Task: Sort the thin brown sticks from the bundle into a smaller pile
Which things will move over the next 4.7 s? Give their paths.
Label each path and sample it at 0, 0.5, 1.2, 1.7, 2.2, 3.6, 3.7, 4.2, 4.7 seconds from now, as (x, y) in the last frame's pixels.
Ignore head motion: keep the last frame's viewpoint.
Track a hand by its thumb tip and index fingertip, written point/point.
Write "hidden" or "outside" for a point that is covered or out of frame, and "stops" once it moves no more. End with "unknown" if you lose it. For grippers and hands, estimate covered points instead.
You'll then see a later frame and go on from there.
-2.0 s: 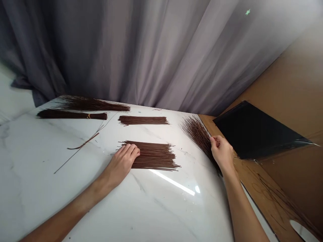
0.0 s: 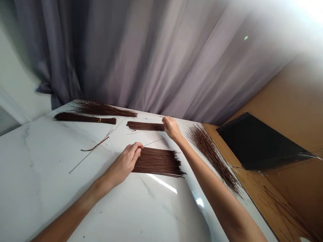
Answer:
thin brown stick: (144, 146) (143, 149) (141, 149) (142, 149) (145, 157) (149, 164) (149, 165) (149, 163) (146, 163)
thin brown stick: hidden (151, 154) (146, 152) (146, 153) (155, 168) (158, 168) (160, 168) (165, 165) (170, 159)
left hand: (139, 150)/(144, 150) (143, 150)/(144, 154) (142, 147)/(141, 156) (143, 148)/(141, 156) (147, 156)/(144, 165) (151, 158)/(149, 169) (152, 161)/(148, 172) (152, 158)/(148, 166) (149, 160)/(144, 169)
right hand: (161, 122)/(161, 122) (159, 160)/(159, 163) (155, 163)/(154, 168) (155, 160)/(155, 166) (158, 164)/(157, 169) (162, 166)/(161, 170) (164, 165)/(163, 169) (170, 162)/(168, 167) (175, 158)/(173, 162)

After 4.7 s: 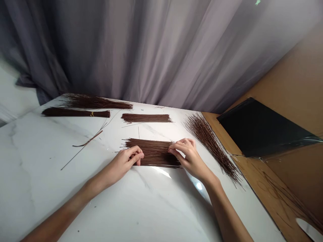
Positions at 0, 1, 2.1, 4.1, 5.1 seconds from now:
thin brown stick: (141, 157) (137, 160) (136, 162) hidden hidden
thin brown stick: (167, 151) (155, 154) (154, 153) hidden hidden
left hand: (144, 153)/(139, 163) (146, 157)/(141, 164) (146, 151)/(143, 156) unknown
right hand: (172, 150)/(169, 154) (165, 153)/(157, 154) (155, 160)/(154, 168) (146, 121)/(144, 122) (157, 148)/(155, 151)

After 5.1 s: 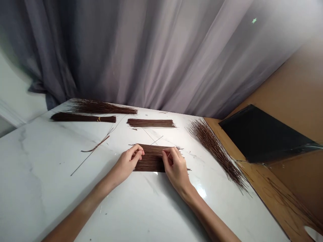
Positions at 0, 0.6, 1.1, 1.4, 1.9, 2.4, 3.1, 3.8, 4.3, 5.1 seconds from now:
thin brown stick: (144, 149) (147, 153) (148, 155) (147, 154) (148, 154) (149, 156) (147, 171) (162, 164) (164, 166) (155, 163)
thin brown stick: (160, 150) (156, 154) (154, 159) (152, 161) (151, 161) (151, 160) (163, 164) (169, 178) (174, 178) (171, 160)
left hand: (142, 150)/(143, 157) (148, 154)/(148, 158) (150, 154)/(149, 159) (150, 153)/(148, 159) (149, 153)/(148, 159) (150, 154)/(149, 160) (159, 171)/(155, 179) (165, 164)/(160, 174) (167, 165)/(163, 176) (159, 160)/(158, 167)
right hand: (165, 154)/(163, 156) (161, 158)/(161, 163) (158, 161)/(157, 165) (155, 163)/(155, 167) (155, 164)/(155, 168) (157, 162)/(155, 166) (169, 166)/(166, 173) (175, 178)/(171, 182) (179, 180)/(175, 185) (176, 159)/(173, 162)

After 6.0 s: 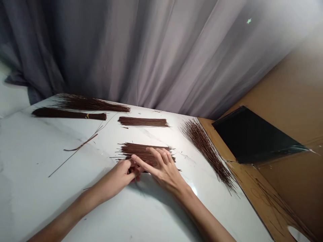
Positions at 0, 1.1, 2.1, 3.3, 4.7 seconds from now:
thin brown stick: (129, 172) (139, 162) (132, 181) (145, 162) (139, 152)
thin brown stick: (146, 161) (168, 151) (162, 154) (158, 155) (144, 164)
left hand: (144, 168)/(142, 174) (143, 159)/(142, 165) (146, 169)/(142, 176) (146, 163)/(145, 166) (141, 153)/(141, 154)
right hand: (152, 163)/(138, 156) (168, 150)/(167, 163) (162, 151)/(160, 158) (162, 153)/(157, 155) (144, 171)/(141, 173)

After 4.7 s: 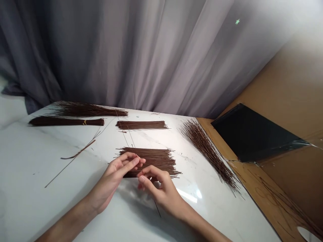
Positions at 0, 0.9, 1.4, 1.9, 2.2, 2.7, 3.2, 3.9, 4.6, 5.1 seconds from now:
thin brown stick: (141, 169) (210, 140) hidden hidden hidden hidden hidden hidden hidden hidden
thin brown stick: hidden hidden hidden hidden hidden hidden hidden hidden (170, 136) (156, 149)
left hand: (138, 157)/(139, 159) (136, 163)/(139, 167) (132, 162)/(137, 168) (132, 165)/(138, 169) (131, 159)/(136, 163) (136, 162)/(137, 164) (134, 164)/(139, 167) (130, 163)/(137, 167) (130, 154)/(136, 157) (133, 157)/(136, 162)
right hand: (142, 176)/(139, 179) (212, 142)/(210, 142) (190, 143)/(188, 141) (157, 137)/(154, 136) (151, 129)/(149, 130) (150, 128)/(150, 130) (153, 128)/(149, 129) (159, 129)/(152, 129) (172, 137)/(170, 140) (163, 151)/(161, 155)

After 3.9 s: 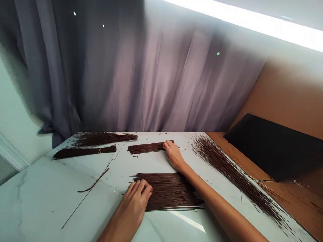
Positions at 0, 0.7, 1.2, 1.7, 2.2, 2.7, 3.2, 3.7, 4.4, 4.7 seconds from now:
thin brown stick: hidden (149, 181) (150, 182) (152, 186) (148, 183) (148, 189) stops
thin brown stick: hidden (182, 157) (171, 173) (174, 165) (162, 181) (163, 157) (159, 149) hidden hidden hidden
left hand: (145, 192)/(152, 197) (144, 181)/(150, 184) (147, 184)/(150, 190) (149, 187)/(153, 189) (150, 183)/(153, 183) (151, 189)/(152, 200) (150, 190)/(152, 202) (147, 188)/(149, 200) stops
right hand: (169, 150)/(162, 150) (185, 158)/(183, 161) (178, 175)/(176, 179) (182, 172)/(179, 173) (169, 185)/(168, 190) (167, 159)/(165, 162) (164, 148)/(161, 150) (168, 151)/(166, 152) (160, 149)/(159, 151) (161, 145)/(160, 148)

